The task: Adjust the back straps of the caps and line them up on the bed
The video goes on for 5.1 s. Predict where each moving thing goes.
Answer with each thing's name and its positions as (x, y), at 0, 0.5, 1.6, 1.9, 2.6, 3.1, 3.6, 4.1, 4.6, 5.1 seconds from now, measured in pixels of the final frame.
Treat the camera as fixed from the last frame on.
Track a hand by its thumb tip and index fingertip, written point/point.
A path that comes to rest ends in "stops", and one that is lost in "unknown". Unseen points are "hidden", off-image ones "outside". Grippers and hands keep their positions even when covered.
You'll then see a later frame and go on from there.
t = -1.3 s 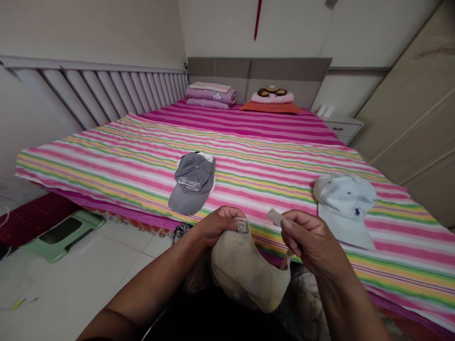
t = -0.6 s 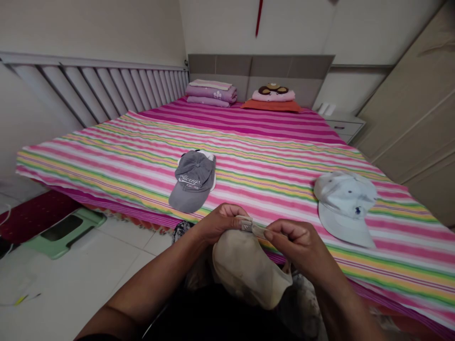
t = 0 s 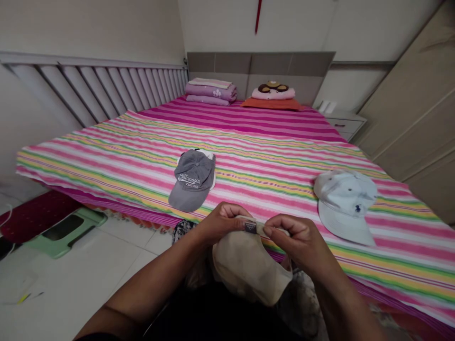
left hand: (251, 224)/(253, 223) (254, 224)/(250, 215) (256, 232)/(253, 220) stops

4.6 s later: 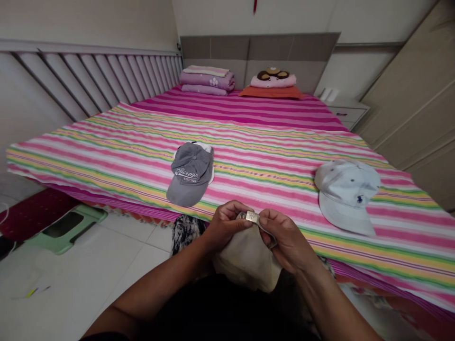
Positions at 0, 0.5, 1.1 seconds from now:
right hand: (259, 216)/(262, 225) (259, 217)/(261, 224) (261, 221)/(269, 218)

